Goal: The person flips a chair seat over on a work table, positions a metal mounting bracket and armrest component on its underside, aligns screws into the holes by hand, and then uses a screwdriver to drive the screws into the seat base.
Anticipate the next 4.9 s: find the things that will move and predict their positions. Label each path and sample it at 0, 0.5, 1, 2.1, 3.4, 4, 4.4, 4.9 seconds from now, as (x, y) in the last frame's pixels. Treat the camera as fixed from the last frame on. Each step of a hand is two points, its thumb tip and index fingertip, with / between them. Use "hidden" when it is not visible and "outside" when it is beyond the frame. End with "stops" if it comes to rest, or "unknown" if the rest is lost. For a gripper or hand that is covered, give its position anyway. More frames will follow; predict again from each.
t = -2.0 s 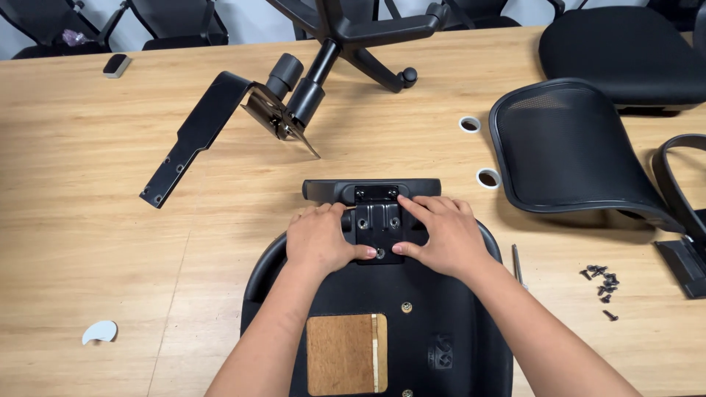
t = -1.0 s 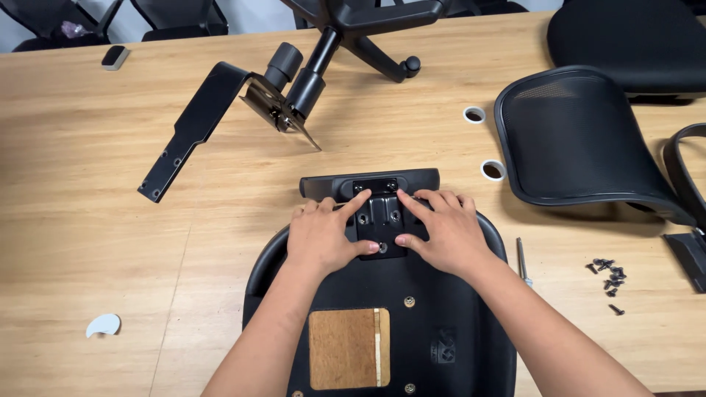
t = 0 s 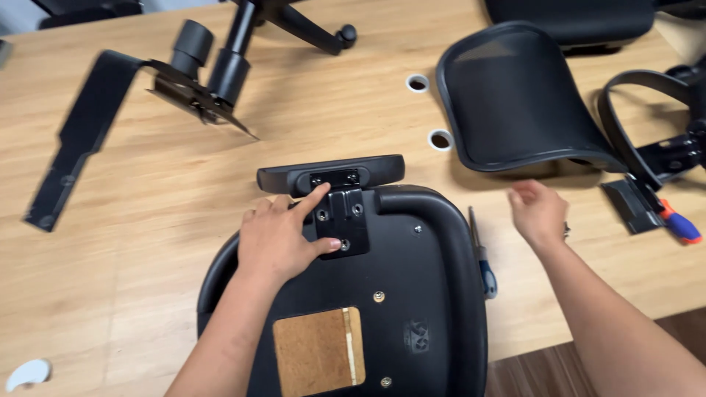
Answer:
black armrest with metal mounting bracket: (336, 186) (345, 188) (351, 189) (355, 186) (339, 194) stops
small black screw: hidden hidden hidden (387, 195) (360, 216) (360, 215) hidden hidden
left hand: (338, 249)/(325, 187) (344, 250)/(335, 187) (348, 250)/(339, 186) (351, 248)/(344, 185) (343, 254)/(331, 190) stops
right hand: (511, 194)/(514, 192) (556, 228)/(556, 223) (547, 233)/(544, 230) (389, 199)/(387, 190) (371, 220)/(365, 211) (367, 223)/(361, 213) (357, 221)/(365, 206) (365, 224)/(368, 211)

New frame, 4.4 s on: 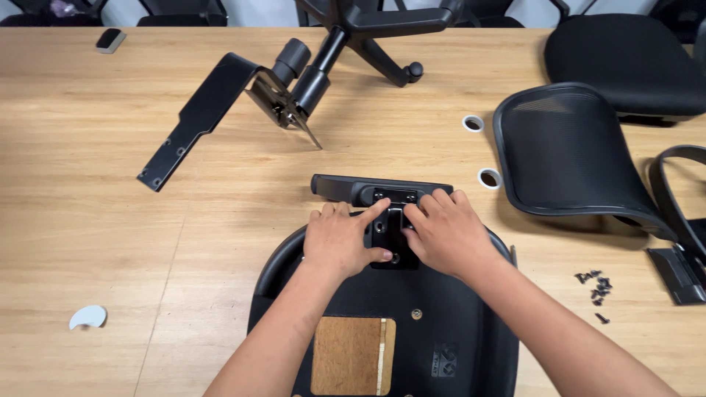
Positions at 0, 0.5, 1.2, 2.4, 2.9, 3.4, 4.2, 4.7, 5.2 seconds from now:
black armrest with metal mounting bracket: (393, 202) (392, 202) (392, 204) (396, 202) (393, 201) (393, 202) (396, 200) (394, 200) (408, 202)
right hand: (406, 232)/(416, 219) (412, 236)/(417, 225) (404, 233)/(421, 226) (411, 233)/(420, 225) (411, 231)/(423, 226) (411, 230)/(420, 225) (415, 233)/(417, 224) (411, 226)/(416, 225) (466, 234)/(474, 216)

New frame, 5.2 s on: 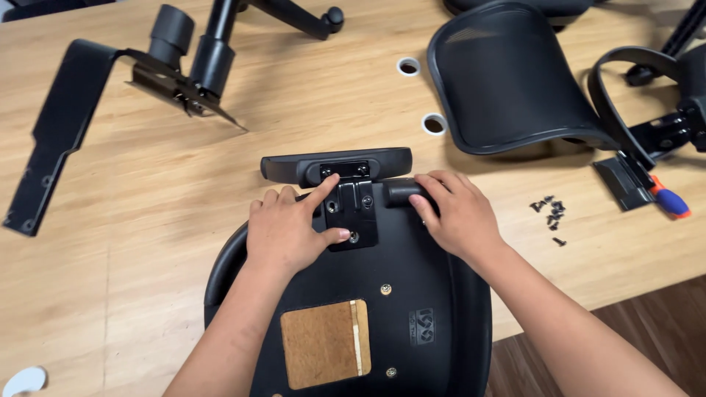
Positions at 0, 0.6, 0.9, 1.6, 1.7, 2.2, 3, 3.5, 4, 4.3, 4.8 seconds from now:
small black screw: hidden hidden hidden hidden hidden (539, 205) (435, 187) (332, 214) (337, 216) hidden hidden
right hand: (412, 200)/(418, 179) (552, 203)/(555, 204) (554, 209)/(558, 201) (558, 208)/(554, 206) (554, 208)/(553, 206) (547, 208)/(544, 203) (446, 176)/(436, 166) (337, 213)/(341, 206) (344, 220)/(340, 212) (342, 219)/(337, 208) (336, 225)/(338, 197)

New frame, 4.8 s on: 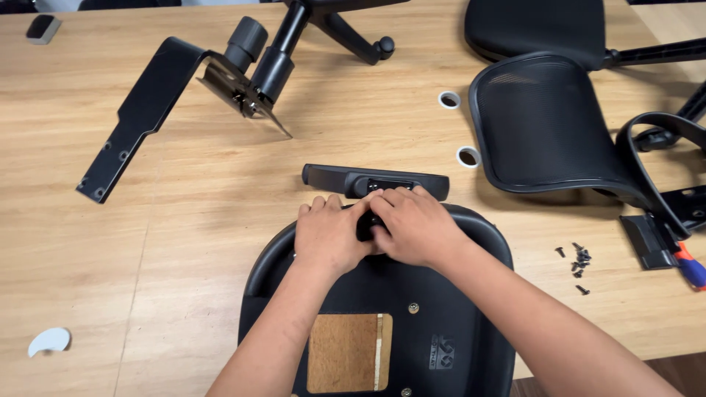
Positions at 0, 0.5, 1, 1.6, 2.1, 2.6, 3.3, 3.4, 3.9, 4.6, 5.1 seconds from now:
right hand: (372, 230)/(377, 204) (373, 230)/(382, 212) (374, 232)/(385, 214) (379, 235)/(390, 226) (377, 228)/(386, 222) (373, 230)/(387, 221) (371, 227)/(385, 216) stops

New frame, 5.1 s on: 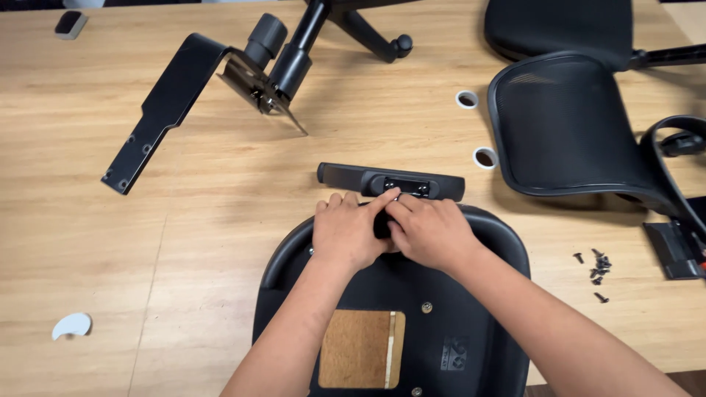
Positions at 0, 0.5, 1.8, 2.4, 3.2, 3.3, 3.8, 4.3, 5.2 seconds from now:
black armrest with metal mounting bracket: (404, 189) (406, 188) (410, 192) (409, 193) (422, 194) stops
small black screw: hidden hidden hidden (602, 265) (427, 257) (424, 252) (417, 251) hidden hidden
left hand: (393, 246)/(394, 191) (391, 245)/(396, 190) (400, 247)/(397, 193) (401, 250)/(399, 192) (402, 250)/(411, 190) stops
right hand: (387, 223)/(398, 214) (390, 222)/(398, 213) (596, 260)/(598, 265) (612, 267)/(616, 270) (429, 264)/(428, 255) (426, 259)/(427, 251) (424, 261)/(419, 244) (410, 255)/(434, 252) (411, 258)/(434, 258)

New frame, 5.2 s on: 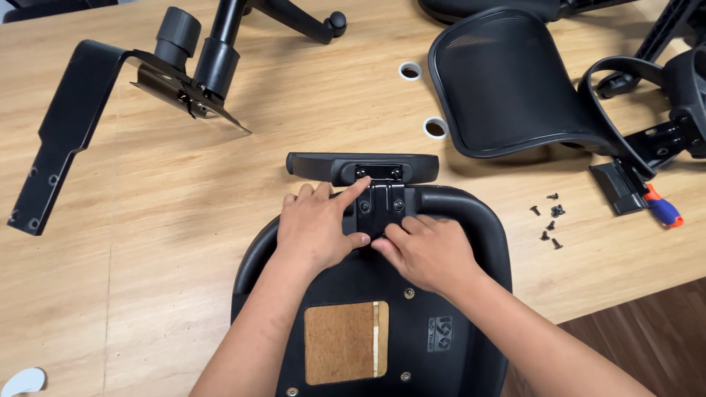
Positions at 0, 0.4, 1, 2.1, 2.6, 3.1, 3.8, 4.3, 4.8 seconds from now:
black armrest with metal mounting bracket: (378, 181) (377, 180) (379, 181) (378, 181) (377, 180) (378, 181) (380, 179) (347, 184) (346, 187)
small black screw: hidden (383, 237) (383, 236) (381, 239) hidden hidden hidden (357, 241) (357, 241)
blue and white handled screwdriver: hidden hidden hidden hidden hidden hidden hidden (491, 237) (507, 170)
left hand: (367, 241)/(367, 178) (366, 242)/(366, 177) (367, 242)/(367, 177) (367, 243)/(366, 178) (365, 243)/(366, 180) (366, 242)/(366, 179) (368, 242)/(366, 179) (348, 246)/(331, 187) (349, 247)/(331, 186)
right hand: (377, 245)/(400, 241) (387, 247)/(407, 245) (387, 250)/(404, 249) (377, 246)/(402, 243) (380, 240)/(394, 244) (391, 246)/(395, 243) (388, 240)/(407, 242) (485, 254)/(502, 241) (530, 190)/(531, 179)

